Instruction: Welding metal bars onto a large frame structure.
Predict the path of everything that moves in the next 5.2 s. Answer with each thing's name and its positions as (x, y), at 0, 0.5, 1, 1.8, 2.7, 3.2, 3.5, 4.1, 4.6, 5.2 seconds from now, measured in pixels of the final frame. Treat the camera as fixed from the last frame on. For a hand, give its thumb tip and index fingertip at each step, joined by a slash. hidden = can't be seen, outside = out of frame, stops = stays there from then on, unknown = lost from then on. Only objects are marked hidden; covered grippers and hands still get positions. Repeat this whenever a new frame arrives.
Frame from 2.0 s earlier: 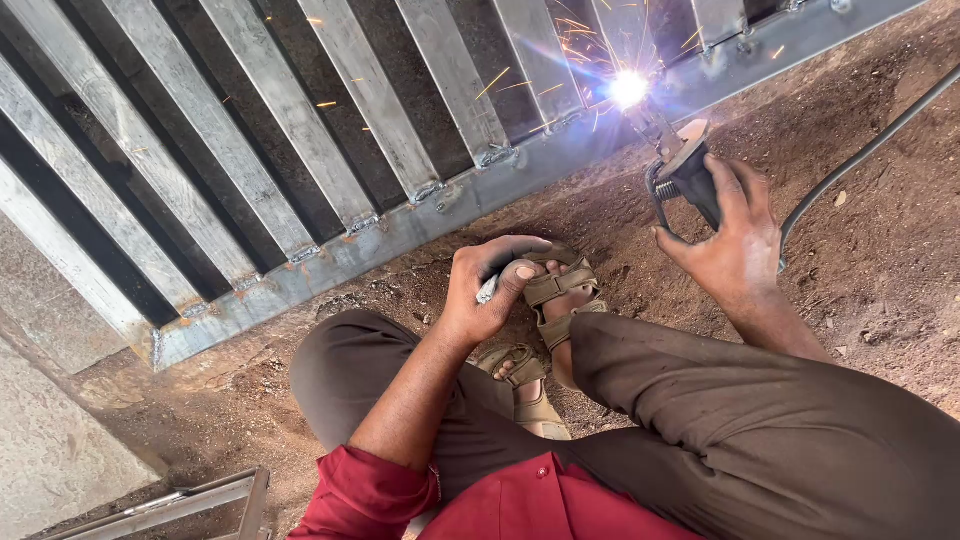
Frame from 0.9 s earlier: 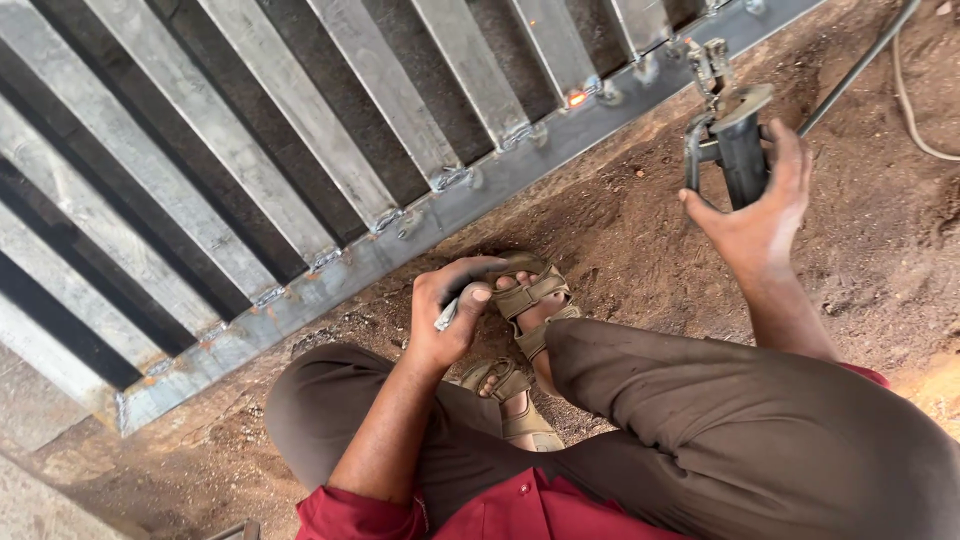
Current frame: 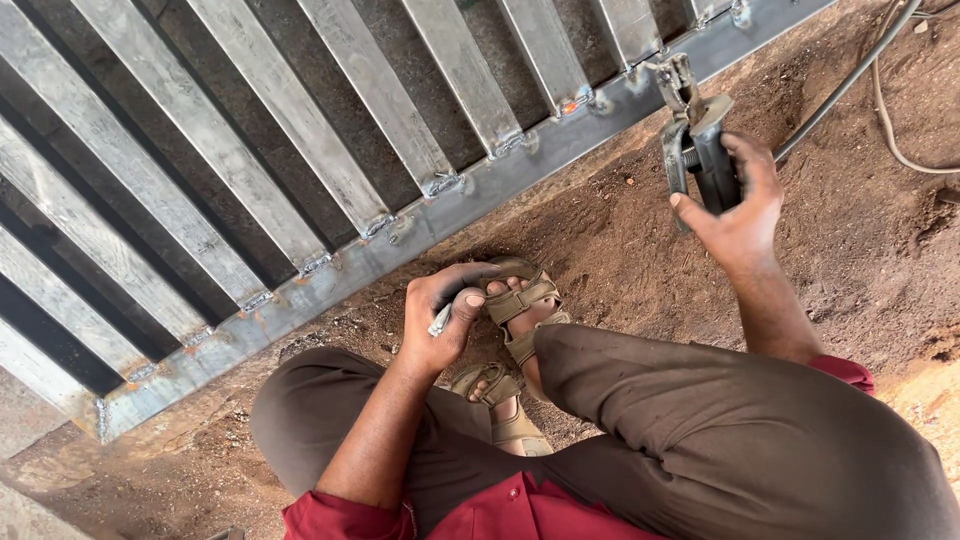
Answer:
right hand: (679, 195)/(724, 146) (672, 195)/(722, 139) (672, 195)/(719, 140) (673, 191)/(720, 136) (668, 187)/(714, 138) (670, 186)/(714, 136) (679, 180)/(720, 137) stops

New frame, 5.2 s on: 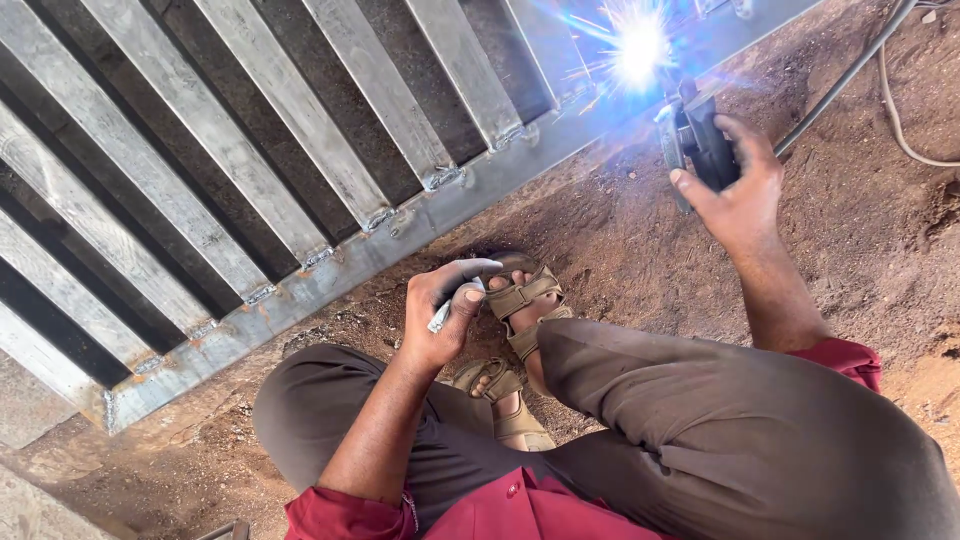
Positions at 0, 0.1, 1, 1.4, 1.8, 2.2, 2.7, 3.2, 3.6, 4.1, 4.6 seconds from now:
black electrode holder with cable: (701, 132) (696, 132) (692, 130) (692, 130) (692, 161) (651, 151) (786, 134) (674, 223) (709, 250) (789, 279) (617, 266)
bundle of welding rods: (441, 316) (442, 316) (441, 315) (440, 316) (443, 314) (451, 313) (448, 331) (475, 291) (540, 258) (406, 201) (335, 202)
left hand: (482, 289)/(494, 266) (482, 290)/(494, 266) (478, 290)/(493, 265) (479, 289)/(492, 264) (484, 287)/(494, 266) (494, 285)/(503, 263) (491, 301)/(502, 281) (514, 269)/(509, 256) (554, 268)/(538, 254) (383, 175)/(406, 172) (326, 162)/(348, 188)
right hand: (680, 171)/(720, 124) (678, 172)/(718, 124) (678, 170)/(716, 124) (676, 171)/(716, 128) (704, 158)/(717, 120) (614, 197)/(644, 155) (730, 142)/(827, 52) (650, 239)/(656, 223) (709, 284)/(696, 276) (793, 294)/(756, 266) (608, 315)/(609, 276)

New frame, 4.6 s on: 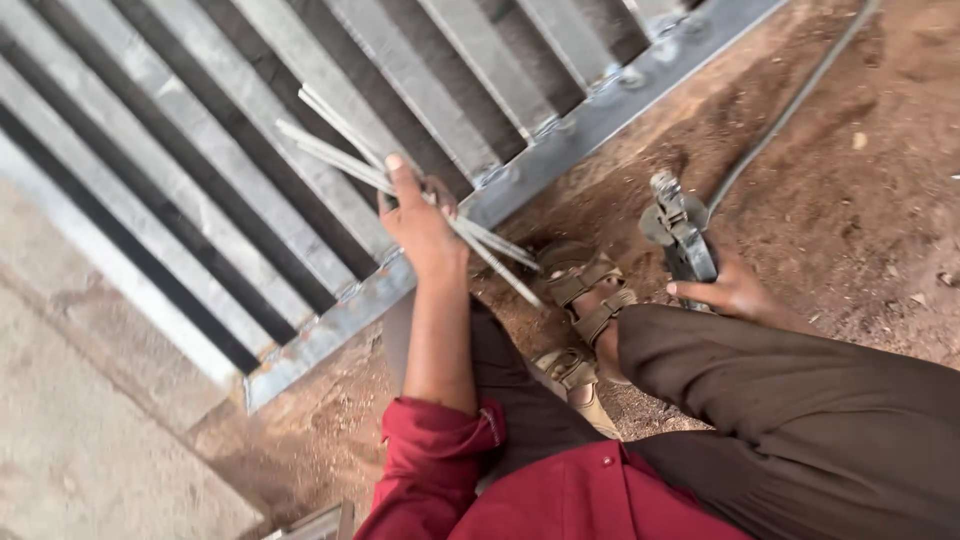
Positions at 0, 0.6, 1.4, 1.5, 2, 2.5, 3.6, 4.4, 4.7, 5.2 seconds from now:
black electrode holder with cable: (679, 237) (661, 249) (672, 244) (673, 245) (865, 203) outside (916, 288) (910, 286) stops
bundle of welding rods: (402, 192) (410, 197) (458, 182) (463, 181) (583, 143) (787, 314) (772, 328) stops
single welding rod: (393, 180) (435, 176) (478, 167) (482, 167) (850, 32) (802, 81) (756, 109) (748, 115) stops
left hand: (393, 159)/(412, 180) (404, 161)/(413, 169) (477, 153)/(475, 156) (488, 152)/(485, 154) (608, 160)/(607, 141) (798, 323)/(809, 309) (813, 351)/(828, 291) (812, 358)/(813, 314) stops
right hand: (674, 287)/(674, 250) (657, 307)/(659, 254) (671, 297)/(669, 265) (674, 298)/(674, 263) (836, 272)/(838, 213) (947, 362)/outside (885, 396)/outside (871, 390)/outside (876, 389)/outside (870, 382)/outside

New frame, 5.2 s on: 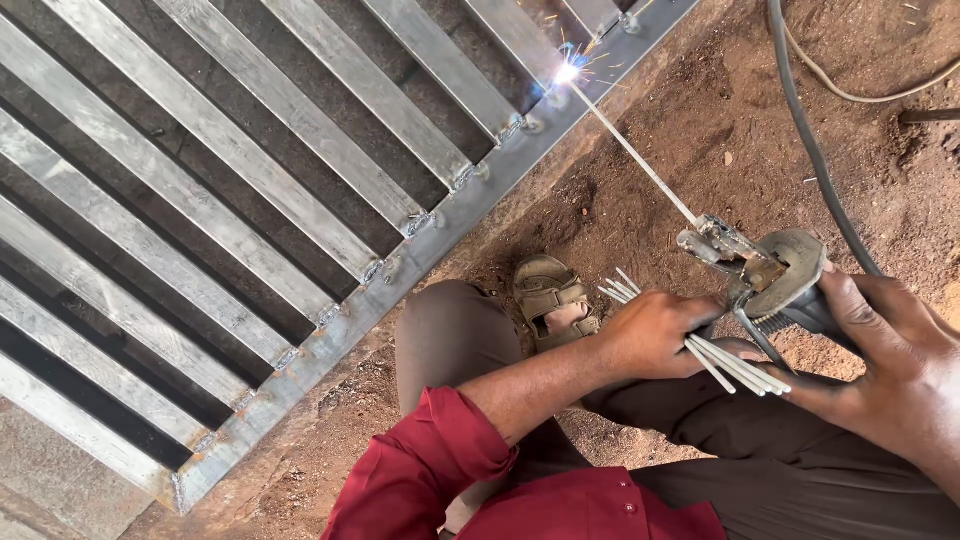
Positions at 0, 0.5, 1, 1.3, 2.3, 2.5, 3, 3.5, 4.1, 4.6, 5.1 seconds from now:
left hand: (724, 357)/(719, 313) (727, 357)/(724, 308) (726, 355)/(720, 308) (725, 357)/(718, 310) (726, 357)/(720, 308) (724, 357)/(726, 300) (721, 356)/(726, 295) (723, 355)/(723, 304) (723, 352)/(721, 296) (714, 353)/(726, 285) (722, 353)/(721, 299)
right hand: (775, 372)/(826, 272) (777, 362)/(829, 258) (775, 363)/(823, 258) (775, 360)/(824, 258) (774, 358)/(823, 254) (781, 355)/(831, 252) (774, 352)/(827, 252) stops

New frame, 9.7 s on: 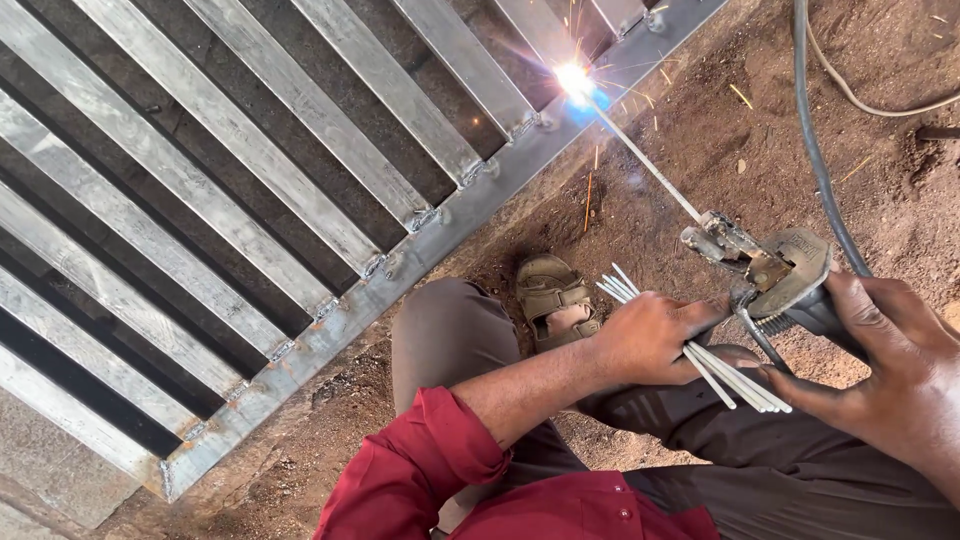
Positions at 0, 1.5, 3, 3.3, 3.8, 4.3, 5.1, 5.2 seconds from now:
black electrode holder with cable: (787, 279) (787, 275) (822, 214) stops
bundle of welding rods: (690, 347) (689, 343) (711, 310) stops
single welding rod: (645, 160) (649, 168) (706, 81) (705, 85) (708, 86) (707, 87) (698, 80) (700, 84)
left hand: (716, 366)/(722, 307) (714, 361)/(729, 293) (743, 334)/(748, 251) (741, 337)/(742, 253) (744, 336)/(744, 254) (744, 334)/(746, 256) (743, 329)/(742, 242) (743, 330)/(742, 243)
right hand: (779, 370)/(827, 267) (778, 366)/(831, 267) (783, 311)/(877, 204) (784, 313)/(876, 206) (785, 313)/(879, 206) (782, 312)/(876, 203) stops

